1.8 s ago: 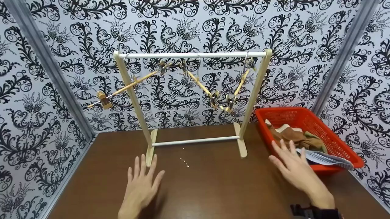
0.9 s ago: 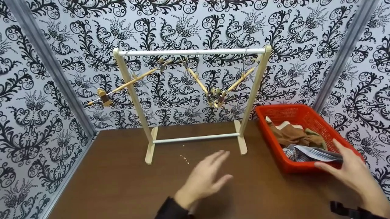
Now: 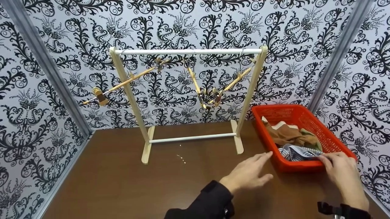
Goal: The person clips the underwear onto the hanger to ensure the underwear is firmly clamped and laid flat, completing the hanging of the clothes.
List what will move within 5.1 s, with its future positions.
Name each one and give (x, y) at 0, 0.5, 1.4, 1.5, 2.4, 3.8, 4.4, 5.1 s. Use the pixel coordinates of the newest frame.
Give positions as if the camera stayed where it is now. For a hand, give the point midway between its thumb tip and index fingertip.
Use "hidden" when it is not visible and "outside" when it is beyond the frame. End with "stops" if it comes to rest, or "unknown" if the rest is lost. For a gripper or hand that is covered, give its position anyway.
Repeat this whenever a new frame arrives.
striped boxer shorts: (301, 153) (300, 150) (289, 150) (287, 151) (246, 166) (196, 166) (198, 173) (196, 175)
left hand: (274, 165) (280, 153) (272, 149) (268, 152) (207, 149) (156, 154) (167, 155) (163, 158)
right hand: (322, 157) (315, 143) (304, 145) (306, 144) (291, 146) (263, 141) (243, 151) (231, 156)

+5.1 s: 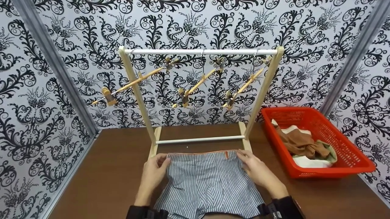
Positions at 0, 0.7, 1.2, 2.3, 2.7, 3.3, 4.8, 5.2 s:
wooden clip hanger: (138, 81) (138, 81) (138, 81) (138, 81) (138, 81) (138, 81) (132, 83) (130, 92)
left hand: (171, 160) (191, 182) (192, 191) (161, 150) (103, 113) (96, 103) (114, 115) (124, 138)
right hand: (240, 160) (233, 185) (232, 192) (216, 175) (189, 141) (152, 109) (129, 89) (126, 105)

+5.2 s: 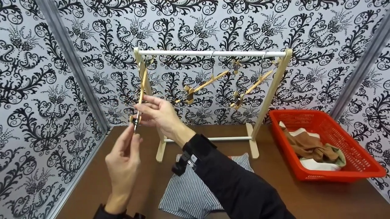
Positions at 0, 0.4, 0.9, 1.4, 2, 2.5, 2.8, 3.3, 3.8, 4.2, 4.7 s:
wooden clip hanger: (143, 90) (149, 104) (166, 121) (192, 133) (208, 150) (207, 141) (210, 142) (213, 150) stops
left hand: (136, 133) (146, 145) (159, 151) (160, 135) (180, 136) (178, 137) (181, 139) (188, 152) (189, 150) (189, 151) (187, 155)
right hand: (139, 103) (147, 115) (166, 130) (201, 145) (222, 158) (233, 141) (238, 142) (241, 147) (242, 151) stops

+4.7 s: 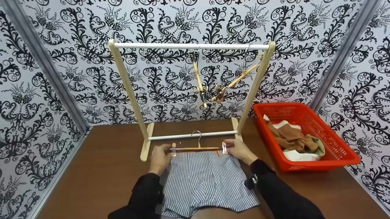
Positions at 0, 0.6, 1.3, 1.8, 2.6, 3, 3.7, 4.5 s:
striped boxer shorts: (204, 182) (204, 182) (186, 183) (188, 183) (190, 184) stops
left hand: (172, 152) (166, 157) (167, 159) (170, 161) (170, 160) (169, 158) (169, 155) (167, 156)
right hand: (227, 148) (198, 142) (176, 153) (172, 148) stops

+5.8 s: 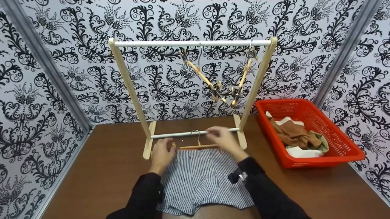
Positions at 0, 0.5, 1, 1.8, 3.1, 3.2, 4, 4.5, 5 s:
striped boxer shorts: (201, 179) (201, 179) (213, 180) (217, 178) (218, 178) (219, 177) (216, 177) stops
left hand: (175, 144) (206, 143) (222, 145) (223, 147) (224, 142) (224, 141) (224, 138) (224, 139) (223, 135)
right hand: (208, 136) (236, 144) (235, 151) (232, 154) (231, 149) stops

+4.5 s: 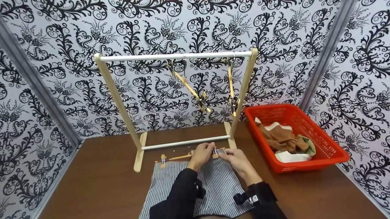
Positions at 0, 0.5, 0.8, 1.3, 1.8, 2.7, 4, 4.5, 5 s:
striped boxer shorts: (207, 187) (207, 185) (206, 184) (205, 185) (205, 186) (199, 188) (199, 190) (198, 192) (197, 186)
wooden clip hanger: (188, 156) (188, 154) (187, 154) (188, 155) (188, 156) (199, 157) (193, 161) (192, 163) (189, 154)
left hand: (215, 147) (214, 144) (213, 142) (214, 144) (215, 146) (196, 150) (189, 163) (188, 167) (189, 157)
right hand: (219, 154) (221, 156) (220, 157) (221, 151) (223, 151) (227, 151) (215, 166) (215, 165) (225, 148)

